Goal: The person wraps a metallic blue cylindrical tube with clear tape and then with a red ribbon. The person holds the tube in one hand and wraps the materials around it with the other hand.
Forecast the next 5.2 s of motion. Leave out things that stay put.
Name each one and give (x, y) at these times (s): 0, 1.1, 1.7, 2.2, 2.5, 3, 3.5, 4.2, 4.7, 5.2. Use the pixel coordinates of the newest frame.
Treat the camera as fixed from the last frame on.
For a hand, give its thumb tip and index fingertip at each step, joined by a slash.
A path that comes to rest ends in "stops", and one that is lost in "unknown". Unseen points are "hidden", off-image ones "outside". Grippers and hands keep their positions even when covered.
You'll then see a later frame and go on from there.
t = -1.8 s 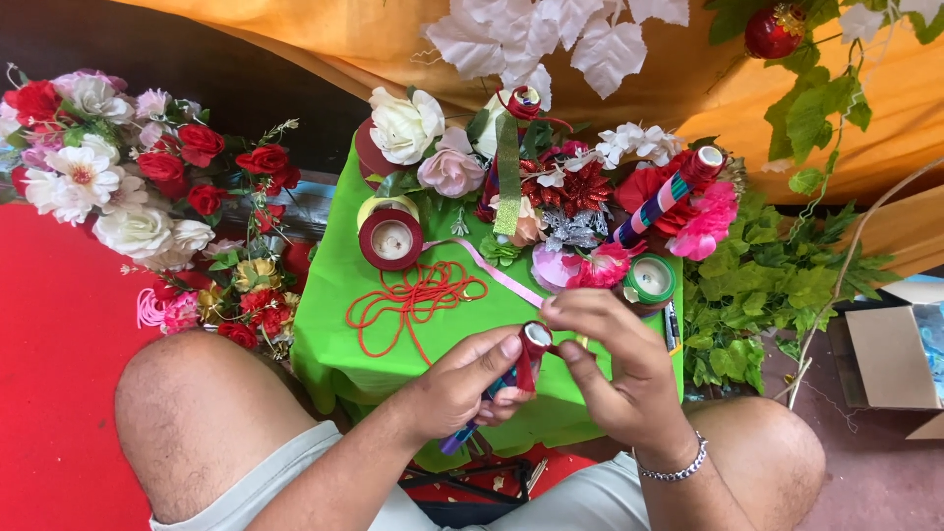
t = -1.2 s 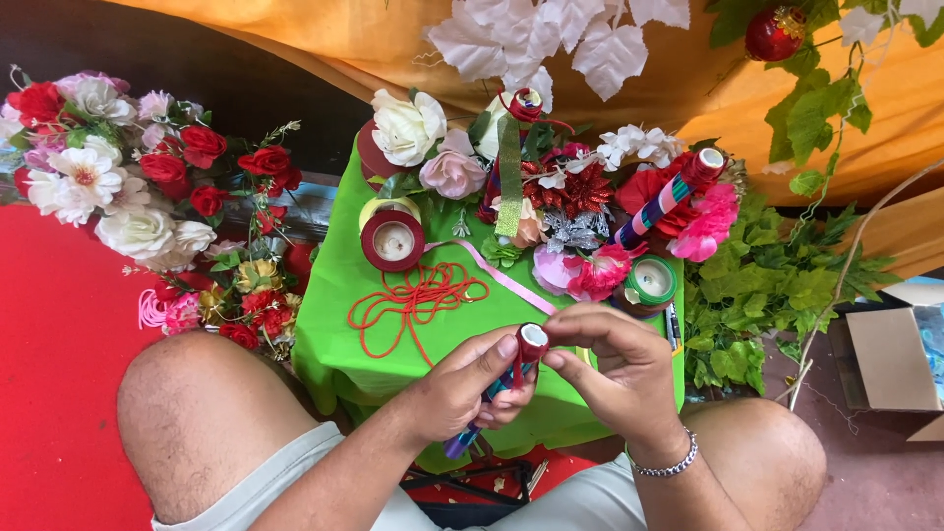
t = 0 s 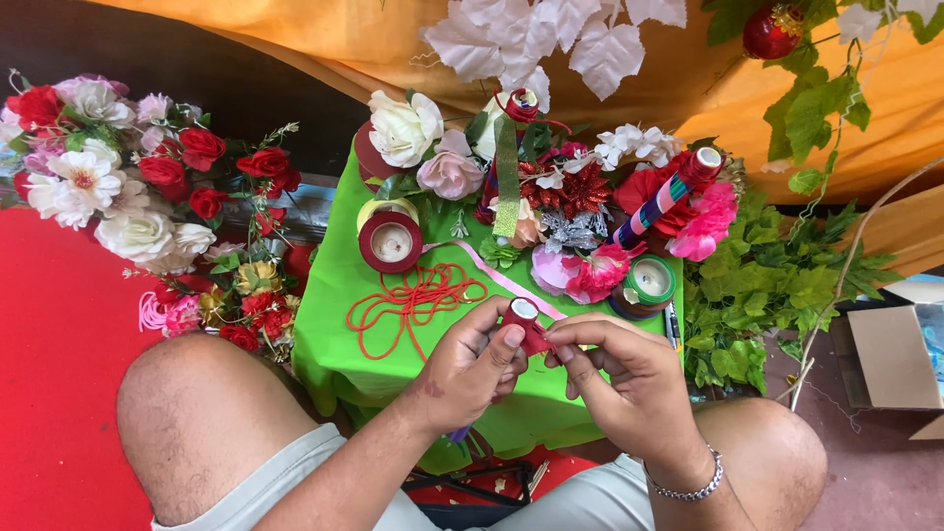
metallic blue and purple tube: (493, 369) (496, 312) (470, 358) (486, 348) (491, 338) (492, 374) stops
red ribbon piece: (529, 330) (526, 299) (517, 306) (537, 317) stops
left hand: (517, 330)/(522, 338) (522, 301)/(535, 285) (501, 301)/(515, 306) (525, 325)/(535, 312) (525, 319)/(534, 313) (520, 314)/(535, 328) (520, 314)/(535, 328) (524, 338)/(547, 321) stops
right hand: (563, 351)/(548, 343) (550, 307)/(549, 302) (528, 338)/(544, 296) (563, 314)/(567, 302) (539, 330)/(551, 307) (542, 333)/(539, 323) (536, 353)/(529, 342) (547, 333)/(559, 320) (560, 324)/(551, 319) (544, 333)/(544, 328)

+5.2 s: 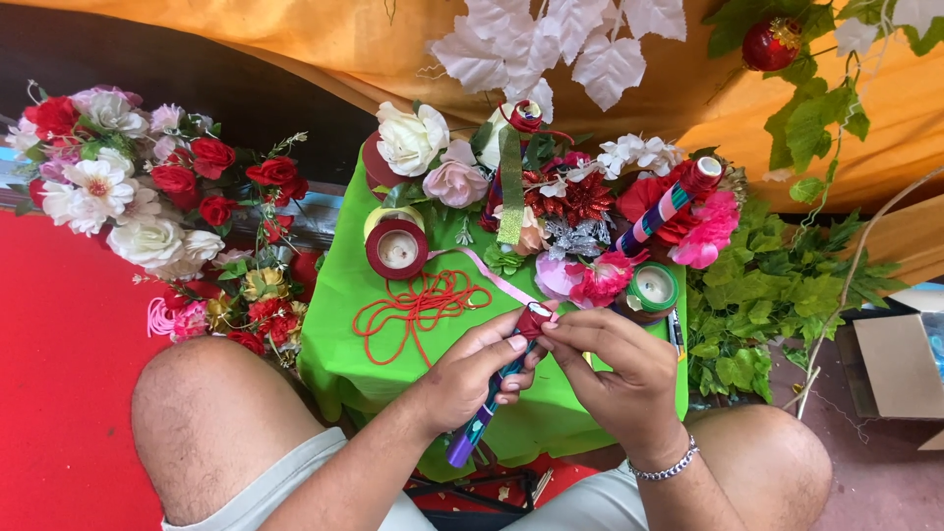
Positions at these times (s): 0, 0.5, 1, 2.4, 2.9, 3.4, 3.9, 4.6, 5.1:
left hand: (527, 340)/(554, 325) (527, 327)/(554, 324) (527, 327)/(550, 326) (522, 314)/(534, 334) (528, 318)/(535, 342) (523, 311)/(528, 339) (526, 310)/(536, 338) (520, 300)/(537, 331) (524, 304)/(540, 332)
right hand: (548, 338)/(548, 333) (556, 334)/(550, 334) (550, 324)/(556, 320) (544, 324)/(540, 319) (545, 328)/(546, 324) (543, 320)/(550, 321) (539, 321)/(540, 320) (548, 313)/(550, 312) (541, 316)/(537, 318)

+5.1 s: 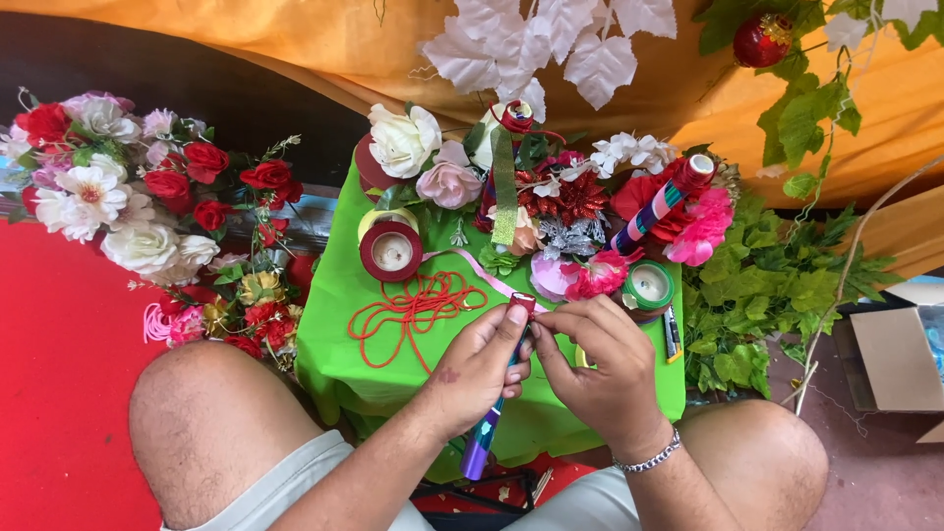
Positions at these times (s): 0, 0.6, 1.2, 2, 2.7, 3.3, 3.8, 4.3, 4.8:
metallic blue and purple tube: (497, 389) (495, 390) (497, 390) (501, 362) (493, 376) (494, 376) (499, 386) (503, 365) (541, 312)
red ribbon piece: (522, 305) (525, 309) (520, 304) (530, 314) (529, 312) (527, 309) (536, 314) (532, 309) (560, 284)
left hand: (518, 304)/(535, 332) (520, 305)/(537, 337) (518, 306)/(528, 335) (532, 319)/(519, 353) (533, 316)/(522, 352) (519, 311)/(528, 350) (524, 309)/(542, 340) (517, 308)/(533, 340) (547, 295)/(543, 285)
right hand: (535, 316)/(530, 318) (544, 317)/(541, 321) (536, 320)/(535, 314) (554, 335)/(555, 336) (552, 326)/(553, 327) (540, 329)/(538, 324) (555, 327)/(555, 332) (542, 326)/(545, 329) (573, 296)/(575, 302)

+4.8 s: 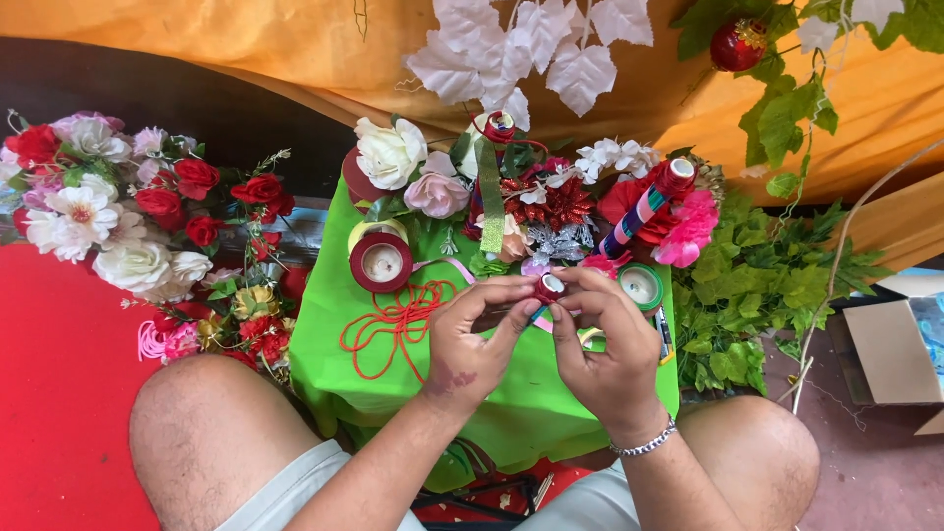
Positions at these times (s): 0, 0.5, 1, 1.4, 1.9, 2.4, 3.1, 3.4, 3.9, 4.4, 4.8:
metallic blue and purple tube: (529, 319) (539, 385) (536, 368) (528, 339) (523, 342) (500, 366) (518, 372) (516, 365) (522, 341) (528, 340) (506, 307)
red ribbon piece: (547, 291) (542, 305) (540, 297) (545, 289) (534, 290) (538, 301) (540, 296) (538, 291) (539, 278) (544, 286) (481, 256)
left hand: (535, 301)/(531, 292) (522, 302)/(527, 307) (528, 304)/(528, 303) (536, 300)/(542, 294) (522, 297)/(523, 297) (526, 299)/(524, 298) (523, 296)/(522, 305) (522, 292)/(519, 293) (525, 303)/(503, 262) (542, 317)/(511, 264) (504, 283)/(452, 243)
right hand: (560, 302)/(562, 308) (557, 310)/(556, 315) (554, 308)/(557, 311) (557, 301)/(560, 308) (547, 300)/(548, 302) (548, 306)/(540, 313) (560, 296)/(560, 299) (558, 291)/(557, 291) (587, 286)/(577, 262) (572, 297)/(554, 281) (520, 350)/(519, 286)

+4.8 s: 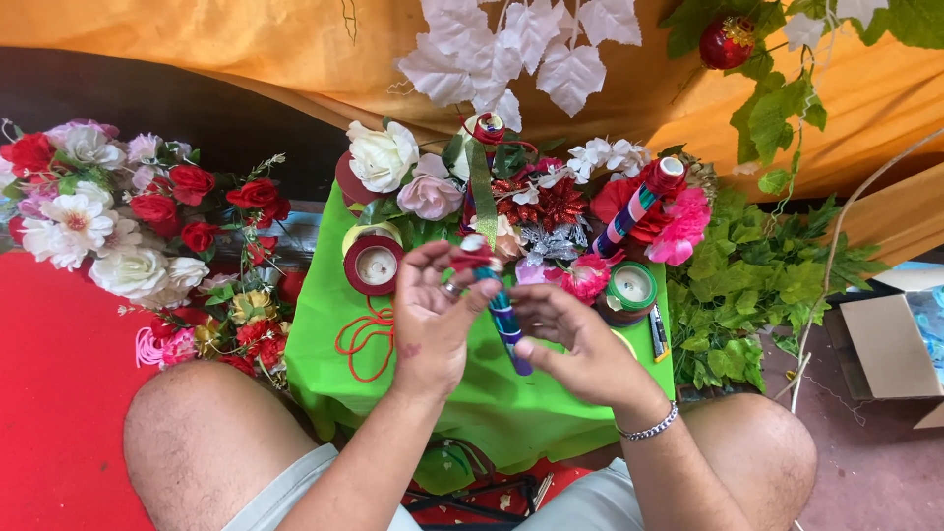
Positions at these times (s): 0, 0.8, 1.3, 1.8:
metallic blue and purple tube: (499, 307) (463, 285) (464, 275) (482, 275)
red ribbon piece: (472, 257) (415, 241) (393, 228) (404, 234)
left hand: (496, 283)/(443, 244) (483, 302)/(427, 254) (461, 288)/(426, 240) (498, 326)/(501, 305)
right hand: (513, 349)/(511, 286) (515, 339)/(506, 309) (511, 338)/(528, 300) (542, 318)/(566, 305)

